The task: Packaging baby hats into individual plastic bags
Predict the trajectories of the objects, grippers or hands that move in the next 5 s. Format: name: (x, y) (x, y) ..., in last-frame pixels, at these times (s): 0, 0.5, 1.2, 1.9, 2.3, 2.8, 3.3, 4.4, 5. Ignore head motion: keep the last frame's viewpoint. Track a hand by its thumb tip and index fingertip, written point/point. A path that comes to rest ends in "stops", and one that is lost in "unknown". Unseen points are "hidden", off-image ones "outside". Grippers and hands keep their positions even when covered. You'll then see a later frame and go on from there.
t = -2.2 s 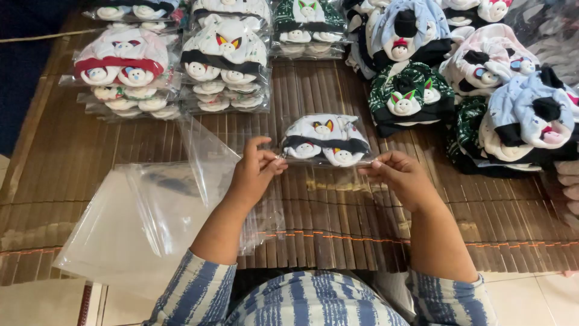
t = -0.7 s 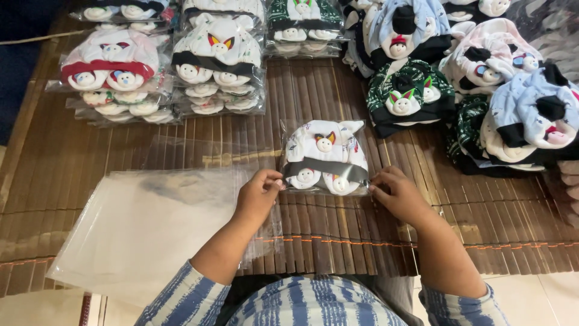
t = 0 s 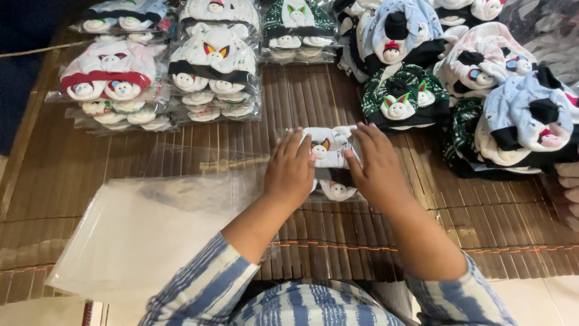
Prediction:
left hand: (313, 155)/(309, 135) (319, 156)/(314, 127) (318, 157)/(313, 133) (316, 159)/(312, 132) (320, 157)/(305, 126) (319, 156)/(312, 130) (323, 158)/(315, 137) (302, 148)/(301, 131) (315, 163)/(303, 140)
right hand: (346, 152)/(352, 130) (322, 155)/(321, 131) (321, 156)/(318, 135) (320, 155)/(318, 135) (325, 152)/(331, 130) (322, 160)/(322, 135) (322, 160)/(319, 136) (319, 154)/(339, 124) (309, 192)/(312, 153)

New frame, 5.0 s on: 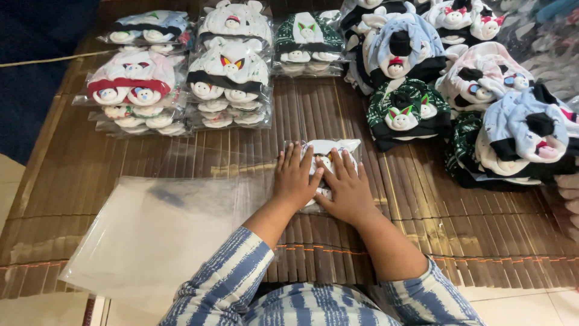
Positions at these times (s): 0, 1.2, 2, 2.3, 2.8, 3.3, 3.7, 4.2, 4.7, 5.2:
bagged white baby hat set: (324, 174) (323, 182) (334, 178) (335, 183) (327, 181) (334, 181) (335, 182) (321, 75) (306, 28) (290, 17)
left hand: (322, 169)/(311, 147) (301, 216)/(298, 225) (277, 173)/(305, 186) (287, 163)/(310, 170) (295, 176)/(300, 172) (301, 179)/(307, 176) (292, 174)/(286, 158) (280, 174)/(277, 162) (277, 170)/(275, 159) (277, 169)/(276, 159)
right hand: (315, 197)/(319, 159) (317, 217)/(311, 181) (328, 201)/(320, 175) (324, 224)/(312, 198) (346, 202)/(363, 168) (366, 190)/(360, 183) (364, 190)/(367, 184) (355, 88)/(361, 79) (338, 26)/(347, 19) (306, 67)/(288, 35)

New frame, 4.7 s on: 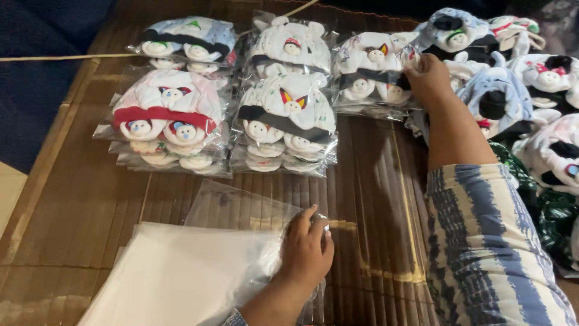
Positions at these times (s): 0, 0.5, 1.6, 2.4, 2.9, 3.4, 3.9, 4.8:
bagged white baby hat set: (375, 69) (380, 66) (384, 62) (387, 71) stops
green patterned baby hat: (489, 187) (489, 187) (489, 187) (489, 187) (489, 187) (489, 187) (482, 184) (475, 173)
left hand: (326, 235)/(327, 222) (327, 233)/(327, 222) (327, 235)/(328, 224) (281, 221)/(294, 204) (283, 247)/(274, 230) (264, 268)/(249, 255) (262, 266)/(248, 246) (262, 270)/(250, 246)
right hand: (408, 69)/(417, 63) (369, 112)/(358, 76) (366, 118)/(352, 85) outside/(297, 302) outside/(301, 302) (456, 227)/(456, 188) (470, 199)/(463, 187) (466, 194)/(459, 182)

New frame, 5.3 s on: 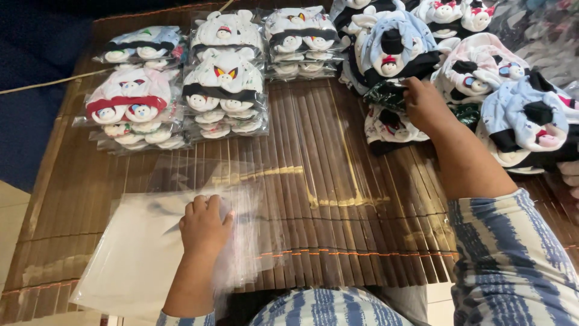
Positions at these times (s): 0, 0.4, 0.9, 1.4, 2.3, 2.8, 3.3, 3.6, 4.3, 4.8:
green patterned baby hat: (403, 94) (399, 74) (295, 117) (292, 182) (297, 171) (301, 179) (293, 189) stops
green baby bootie with bunny face: hidden hidden hidden (274, 191) (298, 188) (312, 186) (292, 200) (254, 182) (229, 202) (229, 204)
green baby bootie with bunny face: hidden hidden hidden (302, 173) (314, 172) (320, 171) (309, 180) (307, 182) (310, 184) (352, 167)
left hand: (231, 216)/(218, 203) (230, 214)/(217, 202) (232, 213)/(217, 199) (233, 212)/(211, 195) (312, 185)/(299, 153) (282, 169)/(285, 150) (288, 218)/(296, 188) (254, 192)/(246, 164) (237, 229)/(243, 197) (239, 231)/(244, 196)
right hand: (408, 92)/(405, 83) (413, 63)/(416, 46) (312, 108)/(313, 92) (287, 221)/(286, 190) (290, 193)/(292, 164) (303, 188)/(311, 147) (316, 215)/(306, 185) (314, 207)/(308, 185) (317, 206)/(316, 198) (368, 166)/(367, 156)

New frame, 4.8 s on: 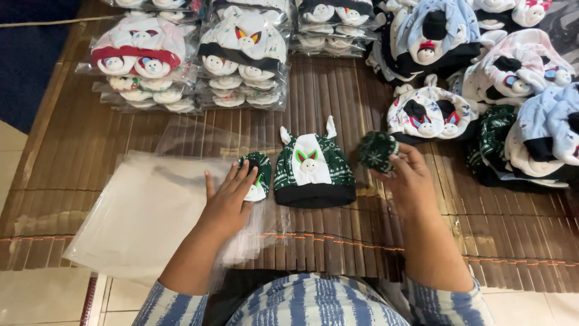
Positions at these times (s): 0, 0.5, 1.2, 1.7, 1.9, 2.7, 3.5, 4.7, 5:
green patterned baby hat: (313, 170) (313, 170) (316, 165) (327, 122) (318, 148) (320, 161) (313, 155) (323, 156) (321, 156)
green baby bootie with bunny face: (377, 152) (371, 167) (378, 168) (378, 168) (376, 168) (373, 167) (337, 173) (341, 186) (341, 187)
left hand: (247, 204)/(256, 169) (293, 203)/(299, 173) (298, 173)/(300, 168) (278, 120)/(291, 100) (292, 160)/(301, 154) (309, 183)/(323, 169) (312, 149)/(313, 157) (321, 169)/(322, 167) (314, 174)/(312, 176)
right hand: (392, 154)/(391, 143) (365, 197)/(361, 173) (336, 175)/(336, 167) (377, 130)/(356, 108) (359, 170)/(337, 150) (372, 199)/(364, 165) (340, 201)/(331, 185) (351, 191)/(348, 175) (356, 191)/(349, 178)

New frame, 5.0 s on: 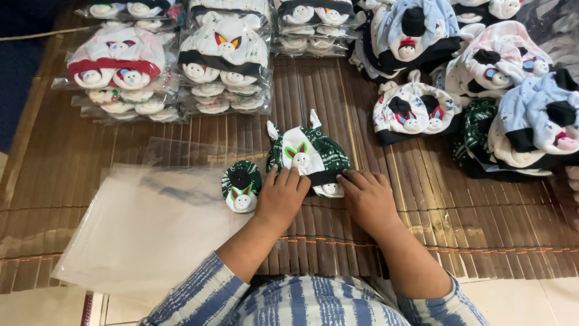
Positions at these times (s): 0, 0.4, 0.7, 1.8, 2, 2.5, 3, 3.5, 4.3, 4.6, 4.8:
green baby bootie with bunny face: (242, 186) (242, 186) (243, 179) (331, 168) (329, 168) (338, 156) (302, 177) (301, 180) (302, 194) stops
left hand: (303, 176)/(301, 178) (301, 183)/(301, 179) (288, 197)/(296, 170) (299, 181)/(300, 176) (297, 181)/(299, 180) (292, 179)/(291, 173) (286, 168)/(285, 164) (293, 172)/(291, 165) (286, 191)/(288, 180) stops
right hand: (346, 190)/(338, 177) (312, 187)/(303, 168) (248, 213)/(238, 184) (338, 189)/(324, 166) (334, 189)/(323, 167) (347, 179)/(343, 155) (300, 200)/(289, 182) (291, 204)/(292, 187) (336, 186)/(333, 174) (349, 183)/(347, 177) (352, 188)/(352, 181)

